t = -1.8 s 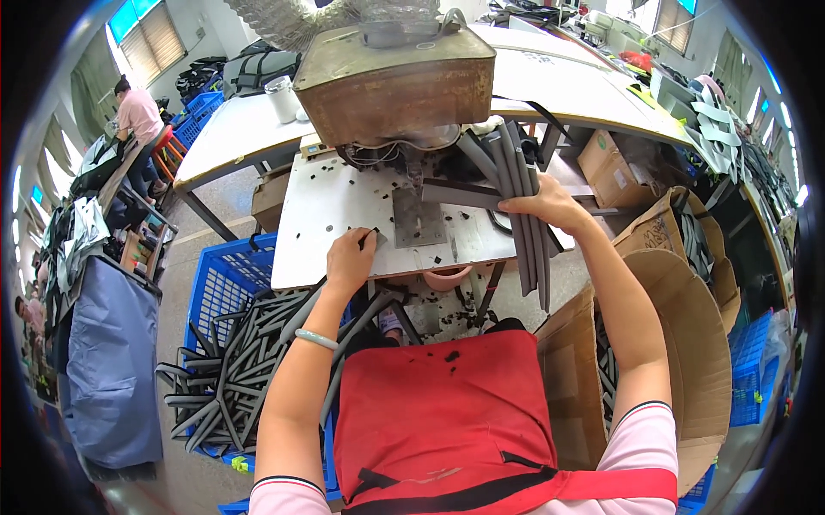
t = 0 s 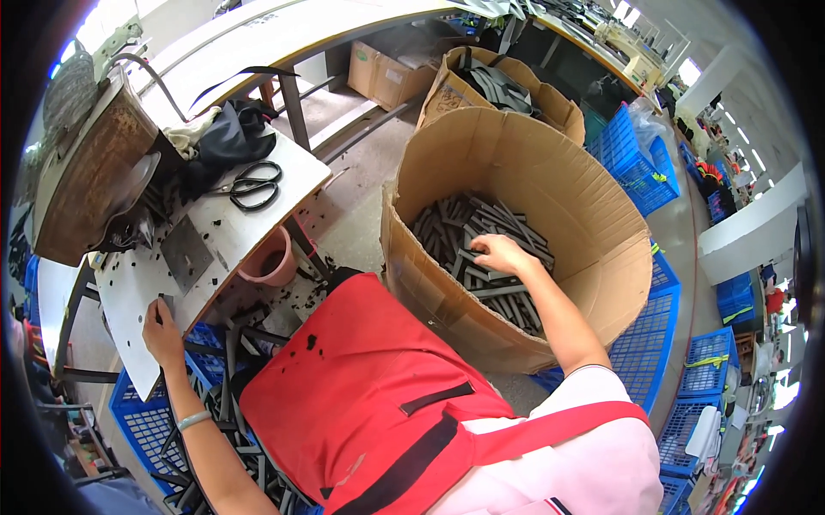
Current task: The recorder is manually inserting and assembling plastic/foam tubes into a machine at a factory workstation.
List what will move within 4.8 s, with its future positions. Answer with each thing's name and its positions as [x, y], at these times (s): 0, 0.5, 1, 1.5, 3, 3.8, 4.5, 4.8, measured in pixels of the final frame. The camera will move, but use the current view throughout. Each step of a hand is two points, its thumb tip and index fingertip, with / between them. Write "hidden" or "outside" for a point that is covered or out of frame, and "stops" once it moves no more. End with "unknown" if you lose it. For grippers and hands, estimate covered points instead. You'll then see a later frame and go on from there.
long gray and black tube strip: [174, 345] [288, 391] [315, 374] [323, 345] [172, 279] [179, 343] [173, 341] [154, 316]
bundle of gray tubes: hidden hidden hidden hidden [252, 179] [244, 237] [278, 214] [256, 193]
left hand: [159, 302]/[157, 299] [305, 349]/[307, 354] [292, 375]/[293, 372] [282, 416]/[284, 425] [173, 269]/[177, 267] [174, 277]/[176, 278] [185, 313]/[193, 317] [164, 288]/[167, 290]
right hand: [475, 263]/[472, 246] [324, 401]/[306, 375] [318, 380]/[307, 378] [331, 335]/[323, 341] [214, 247]/[204, 228] [222, 283]/[209, 275] [244, 264]/[236, 242] [224, 237]/[218, 218]

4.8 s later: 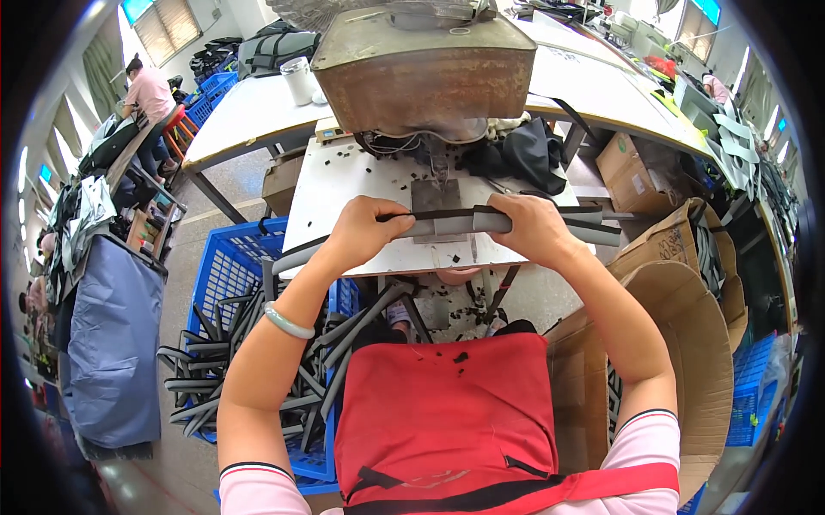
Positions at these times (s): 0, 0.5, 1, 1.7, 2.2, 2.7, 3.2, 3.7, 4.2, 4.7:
long gray and black tube strip: [374, 232] [378, 213] [376, 206] [385, 296] [382, 222] [402, 202] [393, 203] [384, 303] [391, 280] [420, 207]
bundle of gray tubes: [548, 225] [549, 208] [542, 197] [531, 256] [540, 211] [539, 191] [528, 192] [473, 312] [526, 235] [518, 192]
left hand: [409, 222]/[403, 224] [415, 201]/[411, 208] [409, 186]/[409, 192] [411, 270]/[411, 296] [419, 213]/[414, 215] [419, 189]/[416, 194] [409, 186]/[408, 192] [452, 260]/[455, 268] [422, 250]/[429, 265] [428, 213]/[424, 208]
right hand: [494, 233]/[499, 213] [495, 216]/[497, 189] [499, 198]/[502, 175] [507, 273]/[513, 250] [513, 225]/[521, 200] [508, 207]/[513, 178] [518, 209]/[519, 175] [446, 322]/[438, 308] [520, 260]/[521, 221] [522, 218]/[525, 186]

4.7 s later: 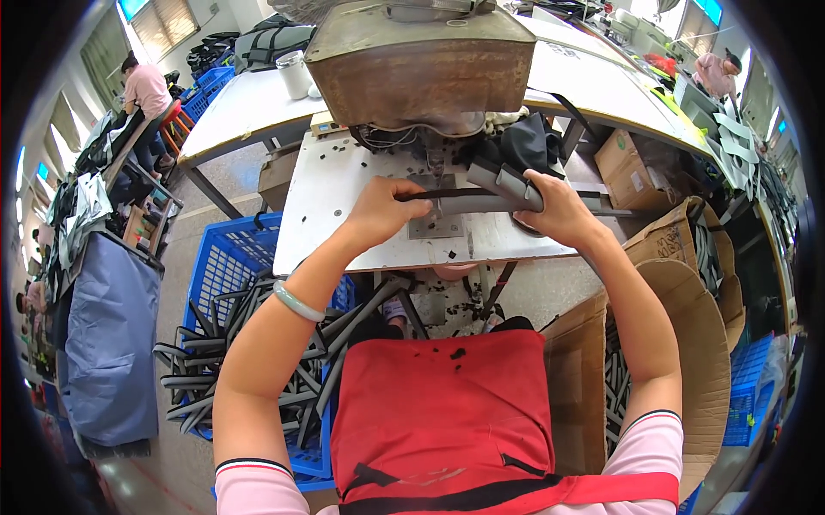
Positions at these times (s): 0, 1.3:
long gray and black tube strip: [419, 202] [308, 258]
bundle of gray tubes: [518, 188] [602, 347]
left hand: [426, 207]/[422, 203] [367, 220]/[359, 213]
right hand: [522, 214]/[526, 181] [578, 384]/[573, 368]

